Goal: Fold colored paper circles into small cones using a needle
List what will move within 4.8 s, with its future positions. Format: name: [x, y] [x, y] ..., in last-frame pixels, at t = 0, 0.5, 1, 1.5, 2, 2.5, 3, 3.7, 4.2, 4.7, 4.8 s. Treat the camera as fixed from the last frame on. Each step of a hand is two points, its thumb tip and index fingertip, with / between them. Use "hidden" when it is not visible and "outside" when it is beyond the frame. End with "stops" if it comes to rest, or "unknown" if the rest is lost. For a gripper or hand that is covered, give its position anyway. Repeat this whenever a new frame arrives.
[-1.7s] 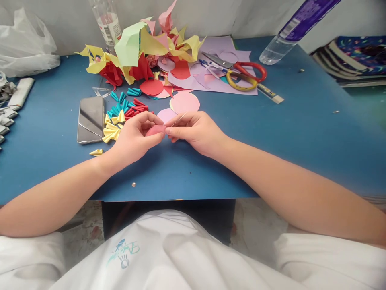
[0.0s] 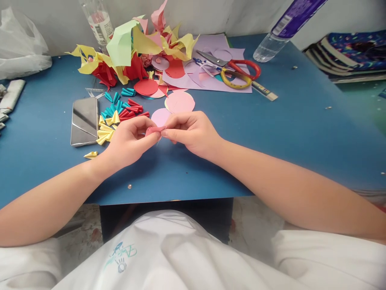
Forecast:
pink folded paper circle: [153, 130] [154, 136] [154, 133] [155, 134] [153, 135] [154, 135] [153, 136] [154, 137] [155, 133] [157, 143] [158, 145]
thin metal needle: hidden hidden [162, 128] [162, 135] [159, 142] [161, 137] [161, 139] [161, 141] [161, 134] [163, 128] [160, 128]
left hand: [170, 137]/[158, 136] [174, 143]/[155, 143] [171, 139]/[154, 140] [171, 139]/[154, 146] [164, 142]/[155, 148] [161, 141]/[153, 149] [165, 142]/[158, 146] [164, 141]/[160, 147] [167, 138]/[157, 146] [164, 138]/[159, 148] [163, 140]/[159, 150]
right hand: [149, 138]/[164, 136] [149, 142]/[169, 141] [150, 142]/[160, 138] [151, 138]/[162, 139] [149, 140]/[160, 137] [152, 143]/[159, 138] [149, 140]/[157, 137] [152, 138]/[167, 140] [154, 143]/[161, 137] [152, 143]/[162, 138] [151, 146]/[160, 138]

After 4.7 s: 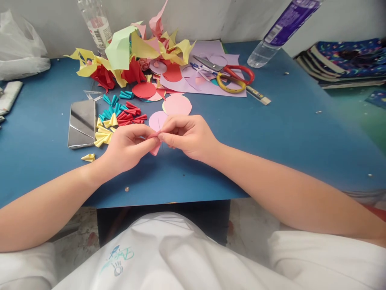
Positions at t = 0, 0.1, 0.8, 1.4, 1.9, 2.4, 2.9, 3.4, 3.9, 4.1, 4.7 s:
pink folded paper circle: [155, 146] [155, 148] [153, 147] [156, 130] [152, 128] [149, 128] [149, 128] [149, 129] [151, 131] [152, 131] [149, 129]
left hand: [162, 142]/[157, 151] [161, 143]/[157, 153] [157, 137]/[154, 155] [168, 151]/[158, 133] [163, 139]/[146, 122] [159, 138]/[144, 124] [156, 140]/[144, 125] [159, 138]/[143, 128] [160, 138]/[138, 146] [162, 138]/[145, 144] [159, 140]/[145, 138]
right hand: [150, 147]/[160, 141] [149, 149]/[157, 141] [148, 150]/[159, 141] [152, 131]/[164, 132] [145, 135]/[161, 134] [144, 138]/[157, 136] [145, 139]/[155, 137] [144, 137]/[158, 139] [145, 137]/[158, 137] [146, 137]/[160, 138] [145, 140]/[161, 136]

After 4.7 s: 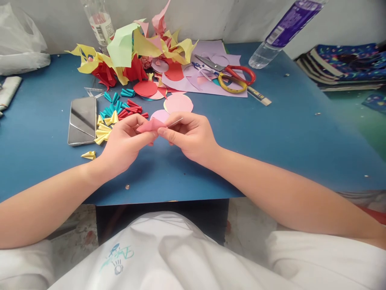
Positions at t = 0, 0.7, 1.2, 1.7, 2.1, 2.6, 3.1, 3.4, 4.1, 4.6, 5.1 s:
thin metal needle: [169, 126] [171, 129] [168, 123] [161, 129] [155, 130] [148, 131] [153, 130] [156, 130] [166, 129] [168, 130] [164, 133]
left hand: [160, 137]/[146, 135] [168, 133]/[146, 133] [161, 131]/[143, 129] [160, 136]/[147, 129] [161, 134]/[149, 128] [163, 132]/[150, 128] [158, 129]/[145, 130] [161, 130]/[145, 130] [167, 133]/[147, 124] [163, 135]/[150, 121] [155, 141]/[153, 126]
right hand: [147, 137]/[163, 134] [149, 134]/[168, 138] [153, 134]/[158, 128] [159, 136]/[155, 135] [157, 138]/[156, 138] [159, 131]/[154, 134] [159, 133]/[151, 136] [156, 133]/[155, 136] [150, 135]/[162, 118] [148, 139]/[162, 127] [154, 139]/[159, 138]

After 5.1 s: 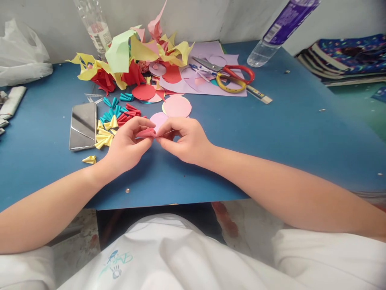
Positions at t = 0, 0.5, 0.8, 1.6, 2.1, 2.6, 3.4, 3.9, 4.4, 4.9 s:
pink folded paper circle: [147, 133] [150, 135] [152, 135] [150, 136] [152, 137] [152, 135] [156, 145] stops
left hand: [154, 144]/[151, 129] [156, 143]/[157, 136] [158, 141]/[151, 142] [164, 142]/[153, 143] [164, 143]/[153, 144] [161, 137]/[154, 140] [162, 136]/[158, 145] [163, 134]/[158, 144] [163, 137]/[159, 145] [163, 138]/[159, 147]
right hand: [153, 142]/[158, 141] [150, 138]/[157, 140] [147, 139]/[158, 133] [147, 146]/[155, 134] [146, 141]/[152, 126] [148, 140]/[157, 126] [149, 147]/[160, 129] [149, 144]/[158, 130] [149, 146]/[159, 133] [147, 150]/[158, 136]

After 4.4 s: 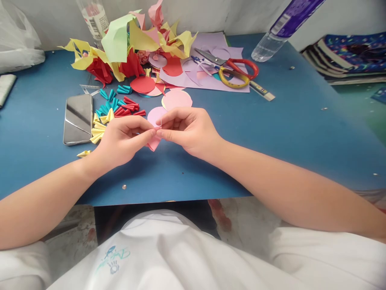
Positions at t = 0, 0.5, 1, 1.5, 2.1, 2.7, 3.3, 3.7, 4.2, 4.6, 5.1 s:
thin metal needle: [161, 126] [161, 128] [162, 137] [162, 144] [158, 142] [159, 138] [163, 139] [163, 141] [161, 141] [161, 137] [163, 135]
left hand: [161, 133]/[157, 141] [162, 133]/[157, 142] [159, 137]/[153, 145] [165, 134]/[151, 142] [158, 129]/[152, 138] [159, 127]/[154, 138] [158, 128]/[154, 140] [156, 130]/[154, 142] [155, 130]/[153, 141] [158, 131]/[155, 141] [161, 137]/[157, 149]
right hand: [146, 142]/[157, 128] [145, 145]/[156, 131] [142, 151]/[152, 140] [140, 147]/[156, 137] [142, 144]/[155, 133] [144, 135]/[154, 135] [144, 139]/[158, 135] [142, 139]/[158, 136] [143, 139]/[158, 134] [142, 140]/[159, 135] [147, 143]/[160, 141]

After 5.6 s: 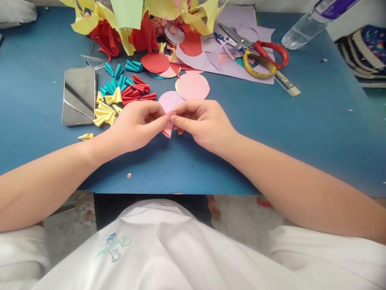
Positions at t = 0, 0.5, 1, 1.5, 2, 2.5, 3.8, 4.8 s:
pink folded paper circle: [168, 127] [171, 113] [161, 112] [160, 114] [161, 114] [159, 115] [162, 118] [163, 118]
thin metal needle: [174, 113] [183, 96] [184, 97] [184, 99] [184, 100] [181, 103] [179, 105] [176, 107]
left hand: [172, 118]/[165, 128] [181, 135]/[172, 118] [176, 123]/[167, 106] [173, 127]/[164, 107] [183, 123]/[163, 114] [171, 124]/[164, 108] [174, 129]/[168, 104] [171, 132]/[170, 102]
right hand: [156, 122]/[166, 121] [164, 108]/[169, 112] [160, 112]/[167, 117] [157, 119]/[166, 118] [157, 122]/[170, 122] [157, 120]/[168, 120] [156, 127]/[162, 122] [154, 124]/[161, 125]

